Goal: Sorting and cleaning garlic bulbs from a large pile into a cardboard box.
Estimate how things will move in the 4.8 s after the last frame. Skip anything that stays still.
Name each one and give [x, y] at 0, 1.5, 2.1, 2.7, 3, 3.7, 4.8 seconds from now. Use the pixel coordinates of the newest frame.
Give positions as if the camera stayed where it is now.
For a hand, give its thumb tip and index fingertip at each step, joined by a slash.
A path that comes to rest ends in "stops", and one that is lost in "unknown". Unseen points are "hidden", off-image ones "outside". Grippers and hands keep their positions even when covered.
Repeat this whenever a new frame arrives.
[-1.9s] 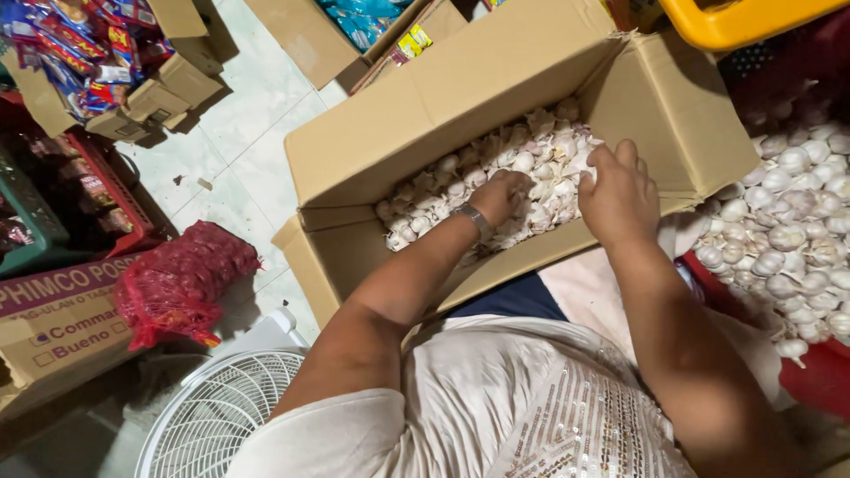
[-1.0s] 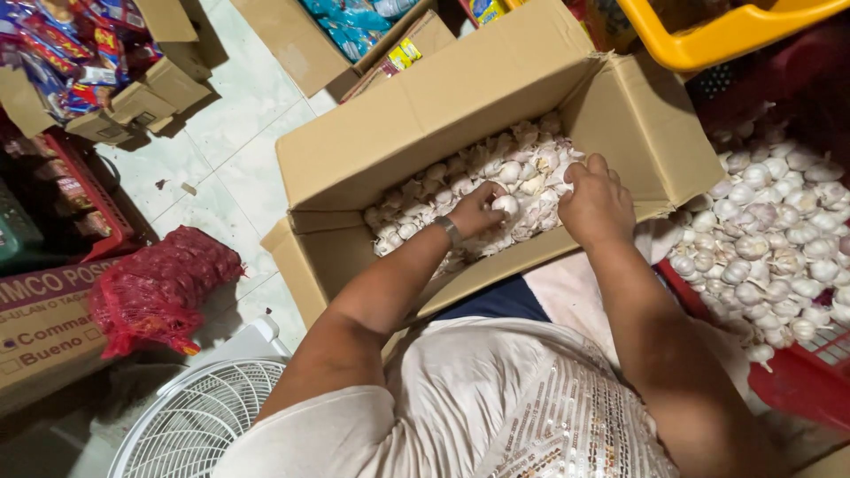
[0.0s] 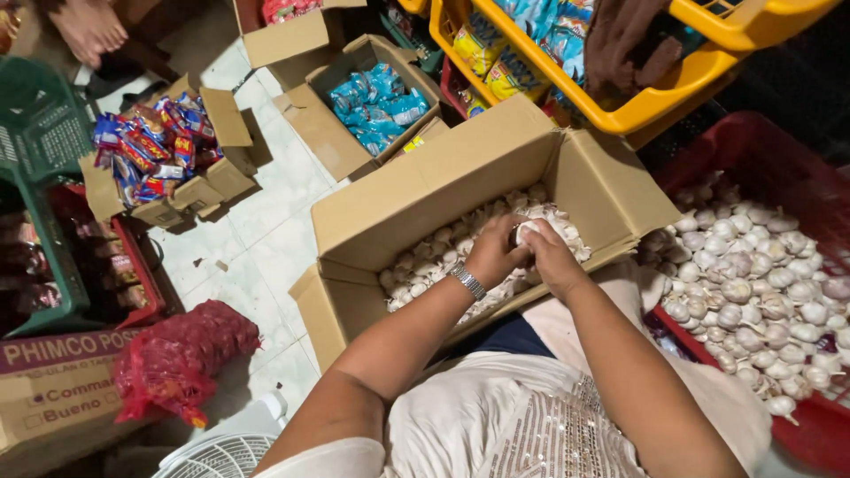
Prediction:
white garlic bulb: [527, 232] [530, 239] [533, 241] [526, 250] [539, 248] [548, 243] [653, 299]
left hand: [528, 246]/[524, 219] [526, 262]/[534, 220] [525, 252]/[529, 229] [517, 231]/[513, 234] [510, 242]/[510, 236] [548, 253]/[548, 229] [488, 271]/[483, 270]
right hand: [526, 233]/[517, 229] [519, 247]/[520, 235] [526, 257]/[527, 231] [525, 269]/[527, 242] [530, 258]/[530, 239] [561, 241]/[549, 226] [668, 295]/[666, 295]

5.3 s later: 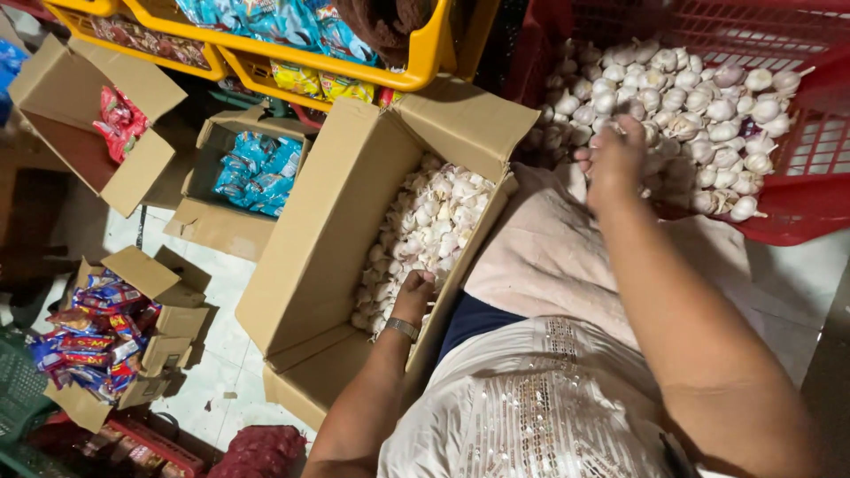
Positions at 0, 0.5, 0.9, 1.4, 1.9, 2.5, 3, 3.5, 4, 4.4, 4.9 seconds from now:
white garlic bulb: hidden hidden hidden hidden hidden [439, 241] [461, 200] [466, 213] [450, 216] [447, 213] [442, 232]
left hand: [433, 280]/[432, 278] [419, 302]/[416, 294] [447, 357]/[433, 344] [447, 364]/[439, 344] [456, 323]/[453, 326] [417, 228]/[434, 223] [438, 243]/[431, 225] [450, 232]/[443, 212] [449, 220]/[441, 203] [442, 221]/[436, 202] [427, 223]/[427, 229]
right hand: [606, 122]/[610, 115] [432, 256]/[429, 239] [435, 261]/[430, 245] [436, 249]/[434, 233] [445, 230]/[442, 217] [438, 256]/[425, 225] [450, 216]/[447, 204] [460, 185]/[455, 207] [446, 198]/[436, 217] [449, 233]/[428, 208] [442, 248]/[436, 218]

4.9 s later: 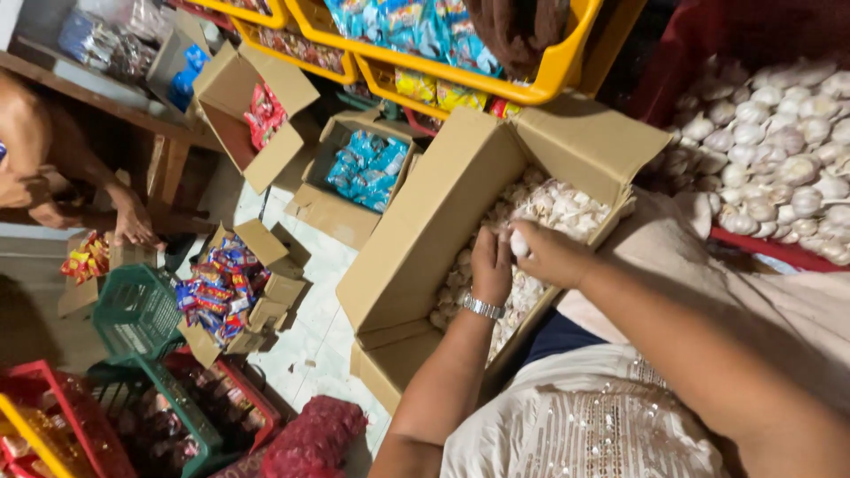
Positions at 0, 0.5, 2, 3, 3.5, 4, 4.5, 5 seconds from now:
white garlic bulb: [519, 243] [511, 247] [525, 220] [508, 236] [514, 242] stops
left hand: [506, 232]/[506, 237] [498, 232]/[502, 238] [510, 236]/[507, 231] [493, 240]/[498, 223] [498, 241]/[499, 234] [496, 243]/[498, 234] [503, 247]/[506, 237] [509, 249]/[507, 236]
right hand: [517, 258]/[516, 229] [518, 266]/[515, 239] [528, 234]/[511, 211] [527, 218]/[520, 202] [511, 236]/[502, 231] [514, 247]/[502, 235] [514, 244]/[510, 238] [517, 245]/[511, 234]

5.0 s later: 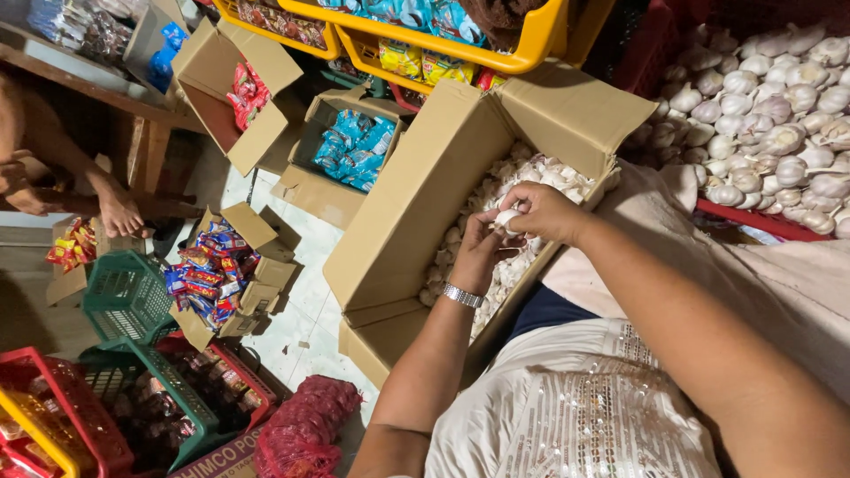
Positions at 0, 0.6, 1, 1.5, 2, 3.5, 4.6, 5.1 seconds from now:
left hand: [501, 229]/[500, 215] [503, 239]/[504, 221] [500, 228]/[498, 217] [504, 234]/[500, 228] [503, 237]/[500, 230] [505, 235]/[503, 232] [531, 259]/[530, 257] [531, 260]/[530, 257]
right hand: [509, 224]/[503, 213] [511, 239]/[507, 218] [510, 228]/[505, 208] [519, 235]/[506, 216] [516, 236]/[506, 222] [519, 240]/[510, 222] [518, 232]/[510, 215] [515, 232]/[508, 214]

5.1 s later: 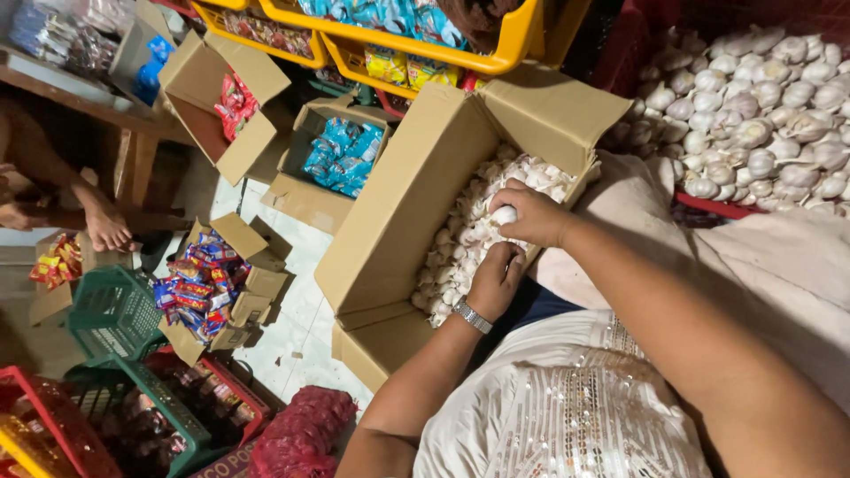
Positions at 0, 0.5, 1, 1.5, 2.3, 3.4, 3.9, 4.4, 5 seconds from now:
left hand: [519, 258]/[518, 255] [520, 258]/[519, 253] [520, 258]/[518, 254] [519, 258]/[518, 256] [518, 271]/[516, 269] [512, 290]/[510, 288] stops

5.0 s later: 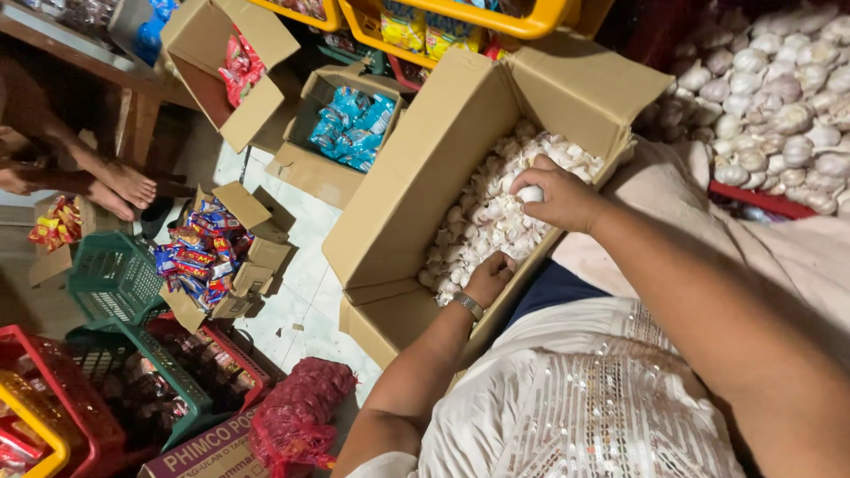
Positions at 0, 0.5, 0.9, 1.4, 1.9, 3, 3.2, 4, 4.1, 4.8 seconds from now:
white garlic bulb: [530, 195] [526, 205] [528, 198] [528, 196] [529, 198] [557, 183] [548, 196] [791, 95] [724, 101] hidden
white garlic bulb: hidden hidden hidden hidden hidden hidden hidden [514, 185] [514, 185] [518, 211]
left hand: [515, 267]/[513, 269] [513, 273]/[509, 277] [514, 267]/[511, 271] [515, 270]/[514, 271] [515, 269]/[513, 270] [526, 271]/[524, 271] [512, 261]/[509, 262] [514, 219]/[507, 201] [516, 221]/[509, 201] [512, 224]/[505, 191]
right hand: [525, 210]/[514, 196] [523, 218]/[512, 203] [526, 220]/[516, 206] [525, 212]/[514, 199] [527, 212]/[517, 198] [558, 158]/[549, 164] [539, 188]/[537, 190] [786, 129]/[781, 124] [777, 106]/[769, 104] [497, 208]/[500, 195]

